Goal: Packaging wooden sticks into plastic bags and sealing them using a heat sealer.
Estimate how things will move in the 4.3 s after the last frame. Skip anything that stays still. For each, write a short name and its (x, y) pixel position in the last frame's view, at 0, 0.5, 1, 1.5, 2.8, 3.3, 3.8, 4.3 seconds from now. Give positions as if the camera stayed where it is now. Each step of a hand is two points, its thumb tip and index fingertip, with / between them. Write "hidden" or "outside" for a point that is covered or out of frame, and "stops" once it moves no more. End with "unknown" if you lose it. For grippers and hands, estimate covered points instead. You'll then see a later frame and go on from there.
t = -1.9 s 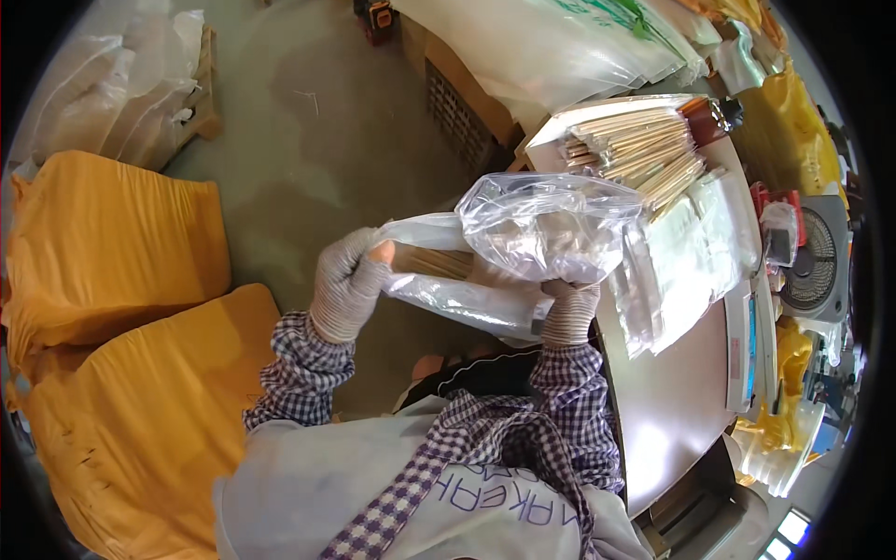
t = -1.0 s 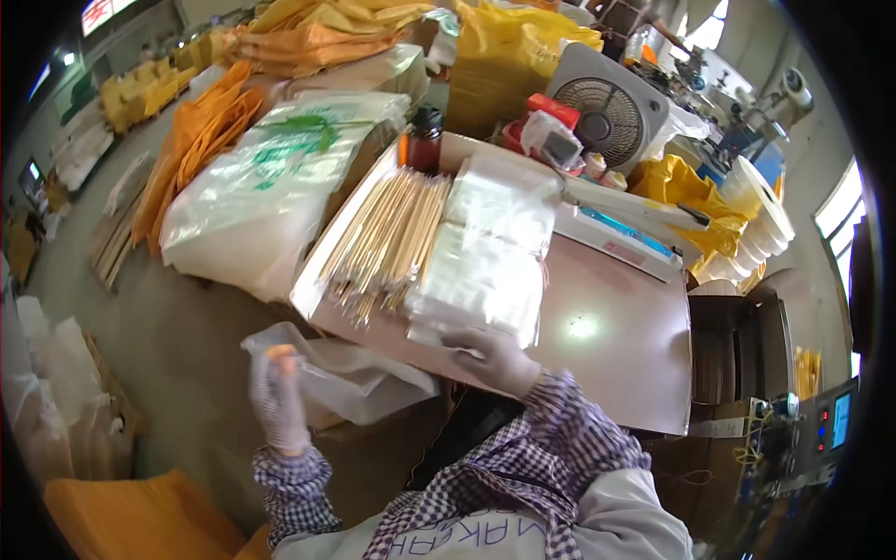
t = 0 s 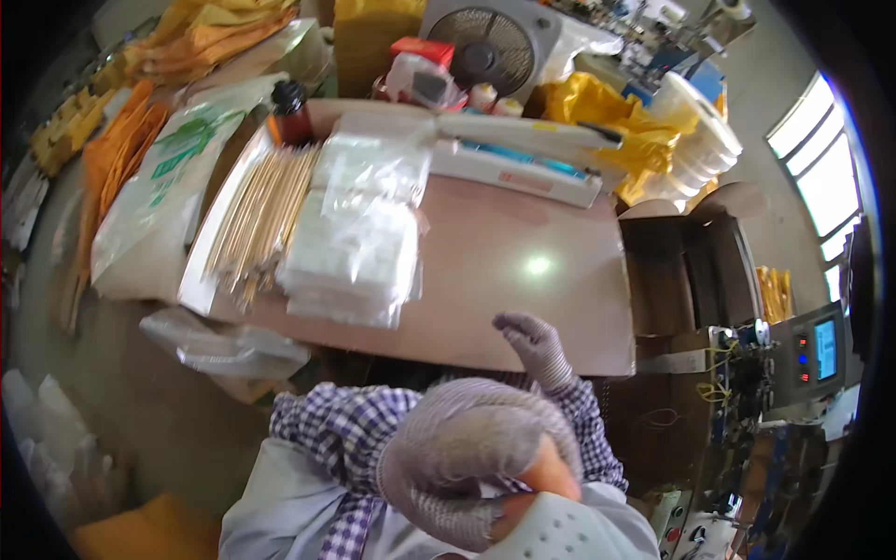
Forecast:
left hand: (542, 526)/(570, 497) outside outside outside (494, 295)/(500, 309) (504, 335)/(505, 322) (498, 327)/(497, 316) (491, 286)/(501, 300)
right hand: (507, 331)/(502, 319) (541, 356)/(536, 344) (535, 354)/(529, 343) (544, 344)/(537, 334) (544, 20)/(561, 20) (553, 11)/(568, 17) (566, 9)/(564, 23) (664, 47)/(663, 59)

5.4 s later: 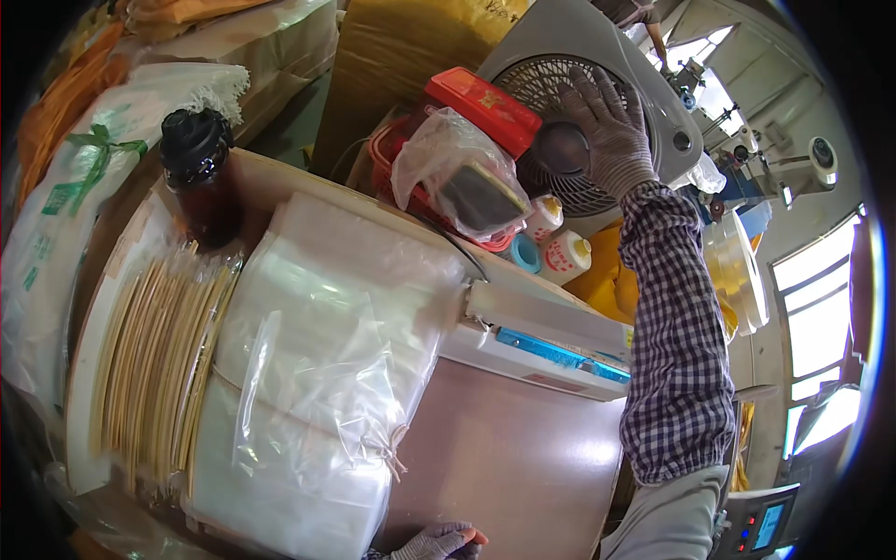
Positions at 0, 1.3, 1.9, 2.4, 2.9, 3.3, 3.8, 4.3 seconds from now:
bundle of wrapped wooden sticks: hidden hidden hidden hidden (634, 456) (612, 456) (623, 465) (503, 471)
left hand: (467, 525)/(477, 544) (469, 546)/(471, 547) (474, 547)/(473, 550) outside/(471, 555) (454, 510)/(462, 520) (535, 505)/(527, 497) (635, 440)/(613, 396) (516, 431)/(499, 404)

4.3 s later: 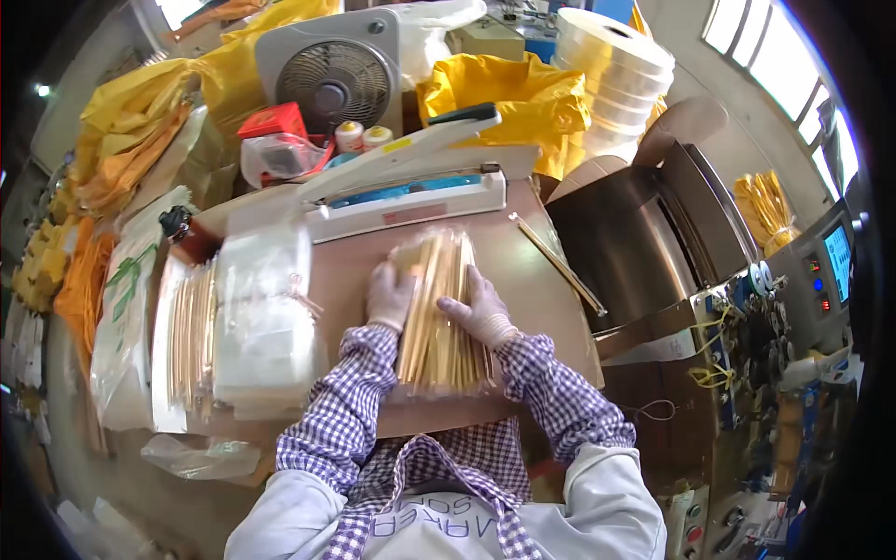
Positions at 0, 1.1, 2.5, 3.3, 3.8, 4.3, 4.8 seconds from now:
bundle of wrapped wooden sticks: (438, 314) (407, 309) (375, 357) (419, 434) (396, 440) (412, 432) (415, 432)
clear plastic bag: hidden hidden hidden (303, 348) (327, 329) (300, 344) (334, 350)
left hand: (414, 271)/(401, 261) (376, 287)/(359, 281) (365, 430)/(316, 344) (280, 348)/(270, 345) (318, 361)/(326, 368) (274, 383)/(291, 384) (271, 383)/(294, 380)
right hand: (441, 301)/(473, 268) (391, 290)/(432, 273) (339, 445)/(351, 324) (381, 392)/(369, 380) (322, 388)/(319, 382) (361, 388)/(354, 385) (350, 381)/(350, 377)

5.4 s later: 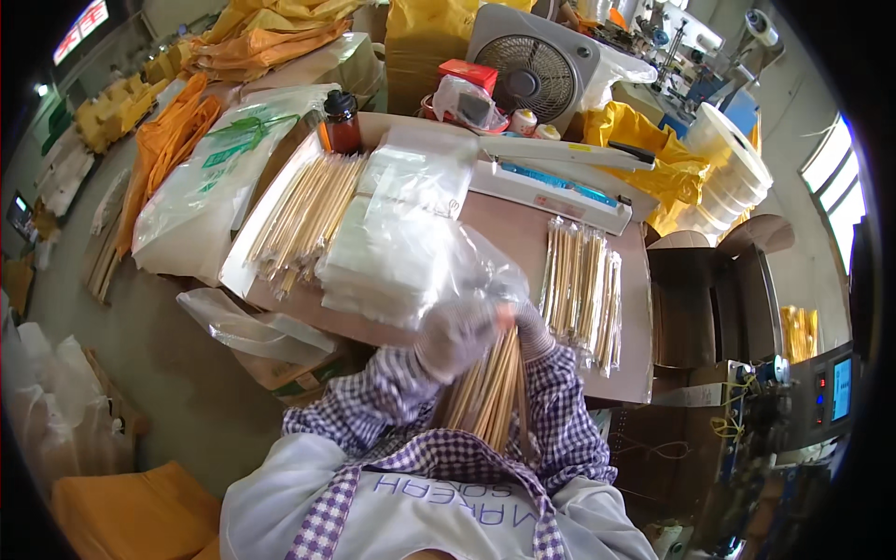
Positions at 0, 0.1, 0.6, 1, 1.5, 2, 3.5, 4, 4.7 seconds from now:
bundle of wrapped wooden sticks: (489, 382) (487, 373) (476, 273) (472, 282) (472, 282) (472, 282) (485, 325) (562, 245) (514, 295)
bundle of wrapped wooden sticks: (582, 293) (582, 293) (582, 293) (572, 285) (609, 242) (553, 402) (491, 372) hidden hidden
clear plastic bag: (479, 280) (476, 305) (477, 263) (472, 282) (472, 282) (472, 282) (487, 322) (564, 234) (527, 277)
left hand: (510, 322)/(508, 305) (489, 390)/(494, 375) (481, 310)/(482, 304) (562, 261)/(541, 252) (594, 267)/(592, 235) (576, 382)/(593, 363) (504, 398)/(506, 391) (559, 195)/(558, 192) (500, 183)/(495, 186)
right hand: (486, 308)/(477, 294) (511, 324)/(482, 317) (491, 337)/(499, 315) (589, 272)/(616, 275) (601, 249)/(607, 234) (610, 357)/(642, 293) (504, 410)/(508, 378) (606, 232)/(592, 220) (614, 241)/(606, 234)

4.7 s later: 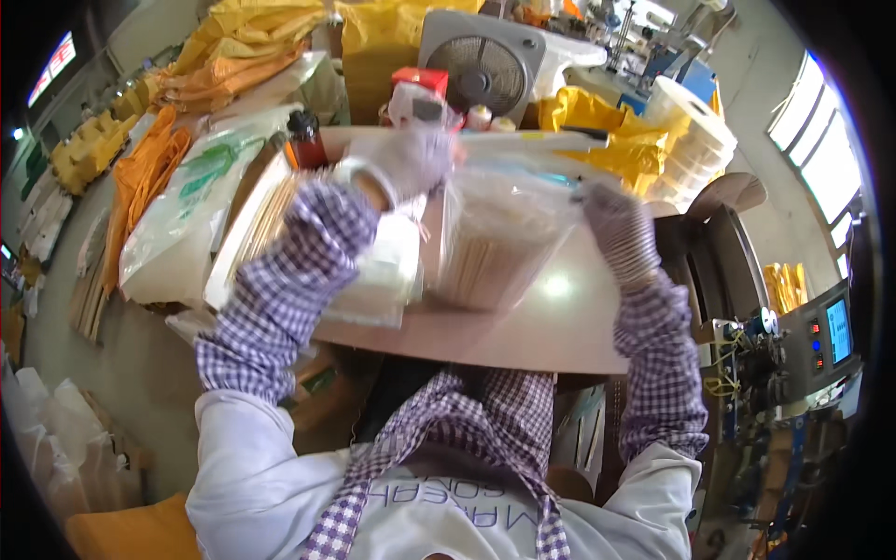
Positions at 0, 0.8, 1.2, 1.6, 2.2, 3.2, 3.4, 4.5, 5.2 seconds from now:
large translucent plastic sack: (189, 328) (189, 328) (189, 328) (189, 328) (189, 328) (261, 365) (272, 377) (299, 433) (256, 352)
bundle of wrapped wooden sticks: (493, 259) (504, 250) (508, 240) (509, 220) (498, 224) (556, 223) (548, 237) (302, 349) hidden
clear plastic bag: (501, 238) (512, 226) (515, 204) (511, 208) (499, 215) (554, 220) (543, 231) (290, 347) hidden
white heat sealer lever: (521, 141) (521, 141) (521, 141) (514, 120) (478, 131) (525, 115) stops
left hand: (461, 148)/(458, 152) (453, 151)/(454, 127) (494, 211)/(493, 193) (499, 170)/(499, 175) (475, 173)/(478, 182) (185, 356)/(186, 355) (208, 394)/(211, 390) (219, 424)/(219, 411) (173, 363)/(160, 358)
right hand: (583, 193)/(575, 187) (613, 186)/(610, 180) (593, 115)/(590, 111) (593, 125)/(585, 98) (559, 154)/(554, 124) (567, 185)/(584, 171) (551, 207)/(551, 215) (322, 356)/(309, 332) (329, 319)/(302, 298)

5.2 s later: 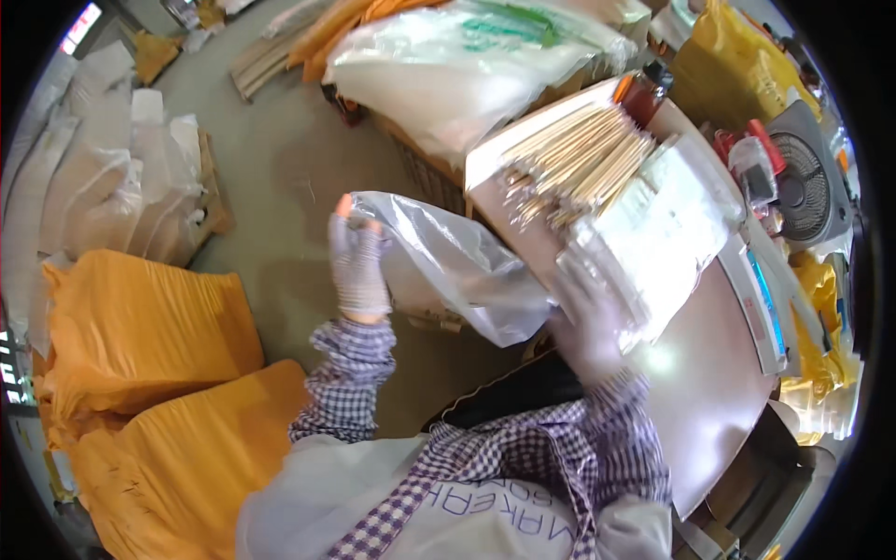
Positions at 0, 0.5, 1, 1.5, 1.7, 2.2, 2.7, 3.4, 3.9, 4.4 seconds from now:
large translucent plastic sack: (456, 269) (445, 239) stops
bundle of wrapped wooden sticks: hidden (751, 446) (721, 439) (774, 429) (759, 426) (644, 444) (622, 433) (610, 429) (618, 435) (612, 410)
clear plastic bag: hidden hidden hidden hidden hidden hidden (603, 265) (641, 307) (667, 322) (654, 359)
left hand: (376, 219)/(353, 197) (704, 454)/(715, 441) (740, 431)/(740, 390) (774, 446)/(796, 399) (720, 448)/(772, 379) (656, 414)/(660, 419) (624, 264)/(621, 248) (671, 311)/(662, 320) (689, 369)/(687, 364) (625, 426)/(623, 422)
right hand: (562, 308)/(559, 272) (736, 455)/(753, 458) (725, 441)/(722, 456) (775, 438)/(788, 421) (736, 455)/(777, 416) (702, 412)/(704, 362) (678, 378)/(667, 371) (663, 354)/(653, 350) (678, 393)/(668, 375) (648, 442)/(651, 417)

